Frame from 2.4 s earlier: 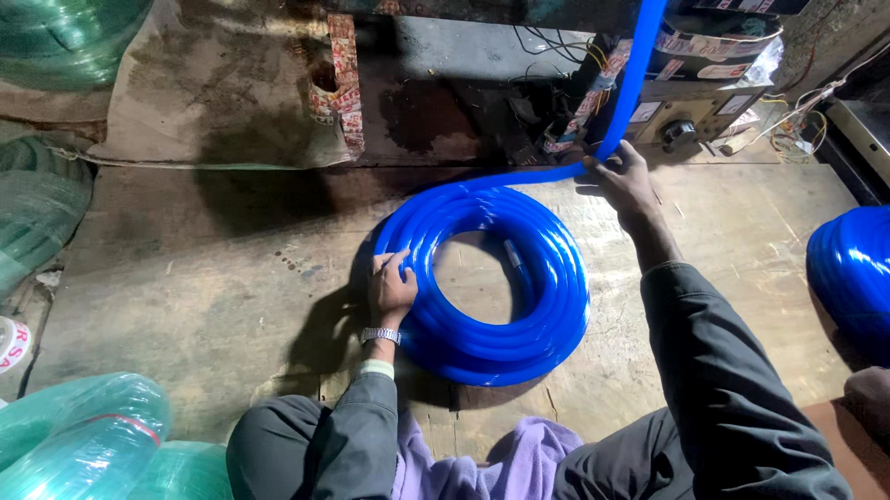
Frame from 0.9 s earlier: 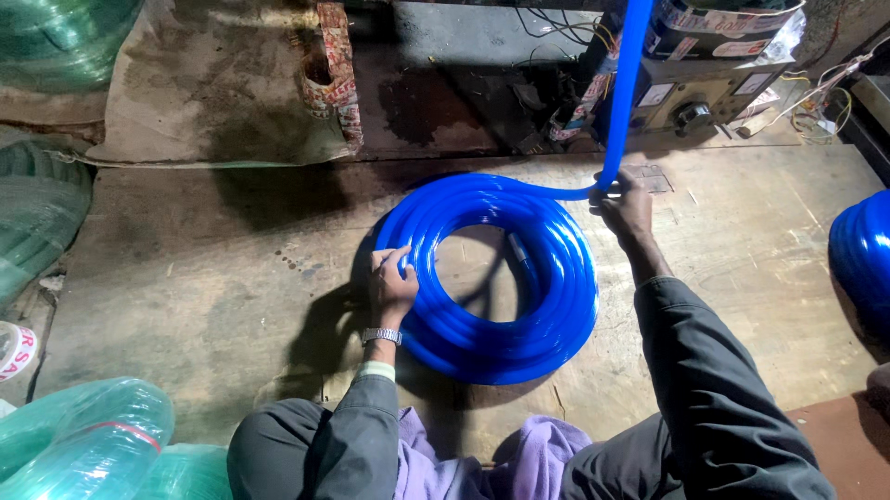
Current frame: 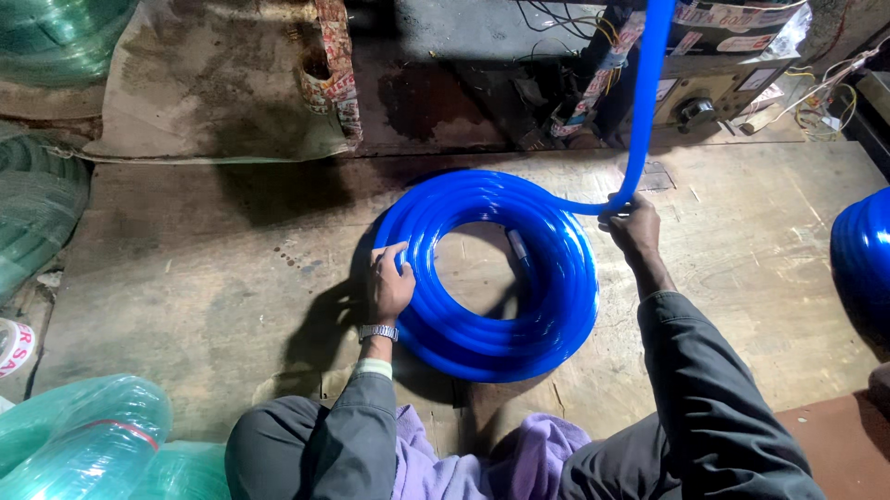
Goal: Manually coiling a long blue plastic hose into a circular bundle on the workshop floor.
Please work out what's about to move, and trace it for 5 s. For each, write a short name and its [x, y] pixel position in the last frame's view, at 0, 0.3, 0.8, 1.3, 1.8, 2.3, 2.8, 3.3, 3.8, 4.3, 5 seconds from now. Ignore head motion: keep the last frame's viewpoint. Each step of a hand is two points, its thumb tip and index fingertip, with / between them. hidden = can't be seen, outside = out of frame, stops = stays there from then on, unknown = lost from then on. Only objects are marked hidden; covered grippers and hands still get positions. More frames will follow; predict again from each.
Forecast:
blue plastic hose: [484, 203] [486, 202] [492, 205] [504, 209] [508, 212] [522, 219] [553, 238] [542, 237] [541, 236] [541, 232] [524, 226]
left hand: [406, 263]/[407, 243] [402, 259]/[404, 241] [412, 275]/[404, 254] [425, 293]/[408, 266] [435, 306]/[413, 279] [502, 257]/[495, 244] [636, 198]/[605, 185] [573, 270]/[555, 257] [568, 307]/[560, 293] [560, 322]/[553, 307] [540, 339]/[536, 323]
right hand: [603, 215]/[610, 195] [597, 227]/[602, 208] [609, 201]/[622, 187] [619, 236]/[631, 223] [608, 277]/[619, 263] [599, 312]/[608, 282] [593, 318]/[592, 289] [592, 327]/[591, 304] [603, 321]/[592, 301] [600, 310]/[604, 297] [586, 319]/[604, 299]

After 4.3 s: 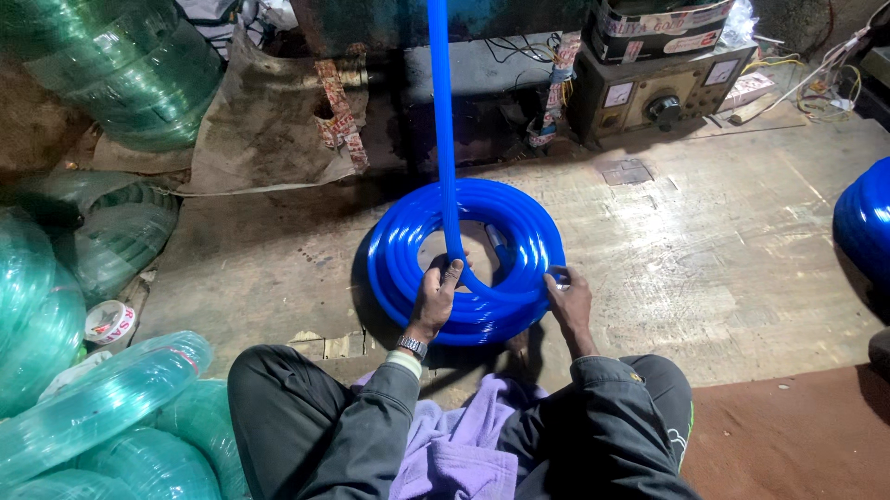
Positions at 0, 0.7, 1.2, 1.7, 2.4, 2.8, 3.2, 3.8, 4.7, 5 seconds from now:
left hand: [459, 258]/[467, 254] [457, 279]/[464, 274] [454, 286]/[456, 283] [449, 299]/[461, 294] [435, 306]/[448, 302] [449, 313]/[452, 313] [440, 310]/[442, 308] [430, 309]/[423, 307] [418, 298]/[399, 297] [380, 264]/[371, 271]
right hand: [540, 273]/[548, 265] [538, 287]/[556, 269] [534, 286]/[552, 270] [533, 291]/[553, 271] [523, 292]/[549, 270] [523, 298]/[548, 276] [518, 298]/[546, 278] [509, 303]/[525, 288] [476, 331]/[488, 327] [475, 338]/[476, 330]

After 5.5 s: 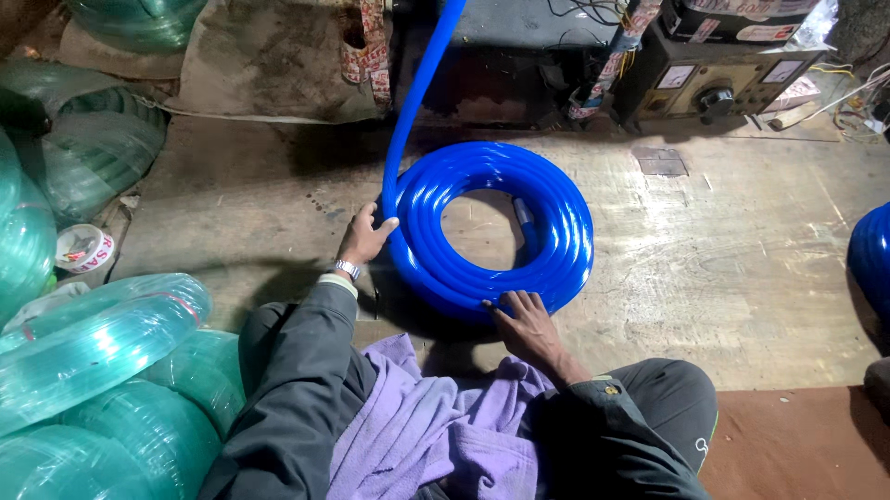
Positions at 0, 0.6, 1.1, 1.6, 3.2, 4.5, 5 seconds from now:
blue plastic hose: [488, 171] [484, 166] [483, 165] [484, 163] [475, 155] [487, 158] [489, 158]
left hand: [399, 218]/[375, 205] [404, 216]/[392, 201] [405, 216]/[395, 201] [407, 213]/[399, 186] [405, 211]/[411, 196] stops
right hand: [498, 317]/[489, 311] [497, 319]/[476, 301] [496, 318]/[473, 297] [495, 316]/[473, 295] outside [569, 80]/[585, 66] [566, 98]/[575, 83]

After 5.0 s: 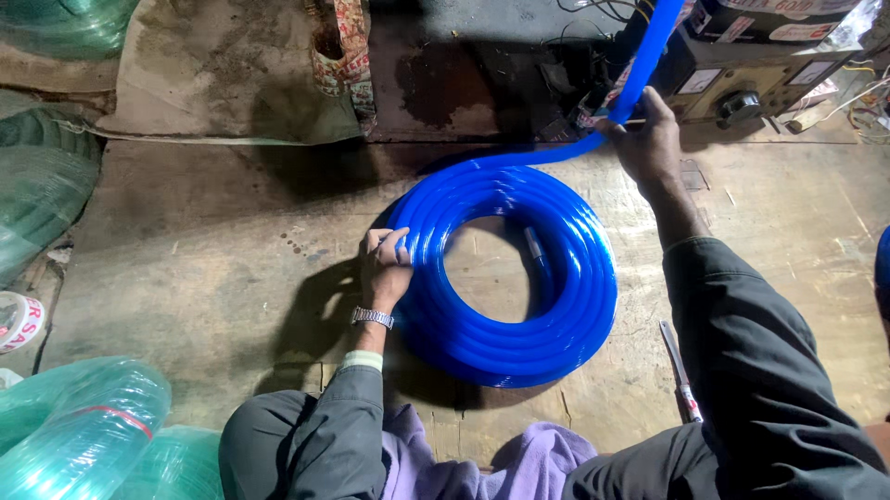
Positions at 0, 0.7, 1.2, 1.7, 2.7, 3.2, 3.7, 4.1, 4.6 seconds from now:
blue plastic hose: [505, 194] [503, 194] [502, 193] [501, 194] [503, 198] [505, 199] [508, 199] [512, 202] [521, 204]
left hand: [400, 251]/[406, 231] [402, 246]/[407, 227] [402, 247]/[408, 227] [399, 248]/[406, 227] [381, 244]/[393, 225] [402, 247]/[406, 227] [403, 252]/[404, 229] [405, 263]/[402, 237] [406, 279]/[403, 251]
right hand: [601, 125]/[614, 107] [596, 146]/[616, 126] [616, 154]/[632, 135] [609, 171]/[620, 152] [603, 197]/[622, 180] [635, 150]/[664, 119] [642, 206]/[665, 192] [644, 233]/[672, 222] [639, 266]/[666, 255]

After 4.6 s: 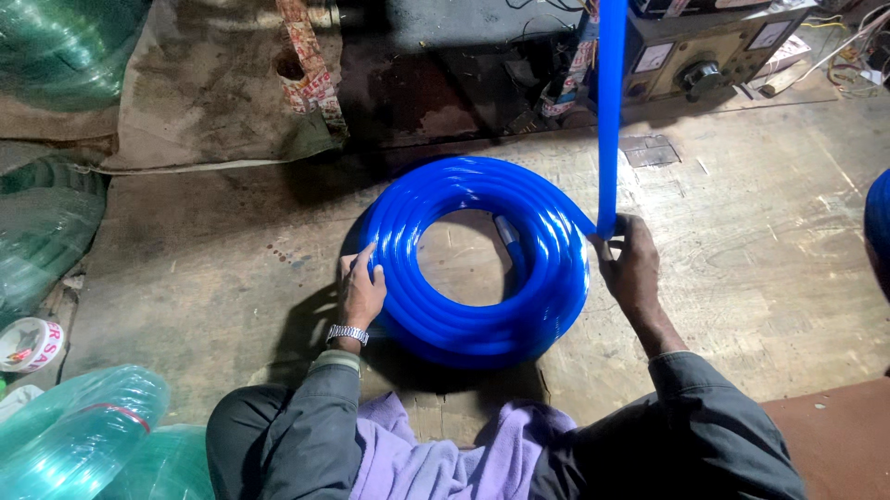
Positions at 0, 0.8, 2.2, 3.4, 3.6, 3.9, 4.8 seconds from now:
blue plastic hose: [473, 187] [479, 190] [504, 208] [488, 208] stops
left hand: [378, 270]/[374, 244] [382, 281]/[377, 258] [584, 150]/[544, 122] [495, 283]/[516, 270] [486, 285]/[509, 275] [487, 293]/[507, 282] [486, 320]/[509, 312]
right hand: [587, 233]/[611, 220] [575, 254]/[595, 243] [582, 290]/[582, 270] [584, 311]/[581, 271] [593, 306]/[587, 278] [586, 290]/[592, 280] [568, 305]/[595, 281]

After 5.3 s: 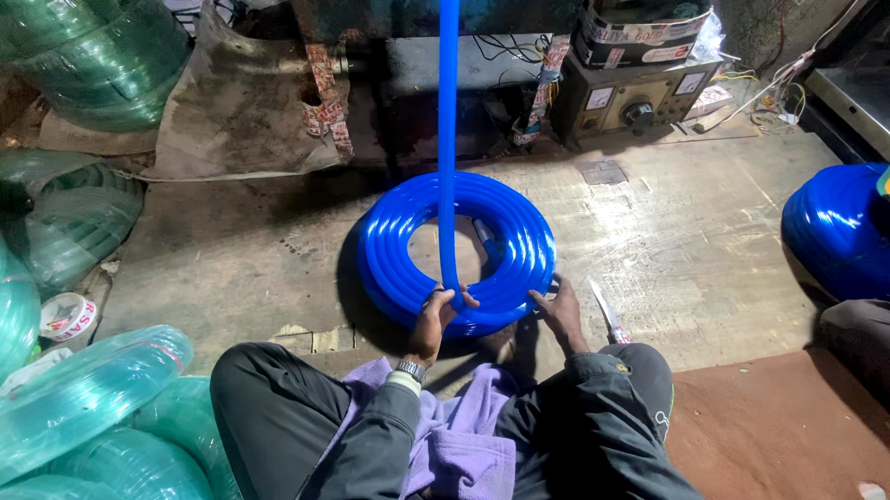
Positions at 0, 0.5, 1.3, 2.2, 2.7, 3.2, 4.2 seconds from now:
left hand: [451, 289]/[466, 288] [461, 297]/[462, 300] [442, 307]/[445, 303] [407, 260]/[384, 254] [379, 270]/[380, 263] [379, 266]/[383, 273] [385, 277]/[366, 263]
right hand: [524, 289]/[553, 273] [528, 290]/[554, 273] [516, 297]/[546, 279] [474, 338]/[480, 323] [473, 337]/[474, 323] [474, 331]/[470, 316] [472, 343]/[450, 319]

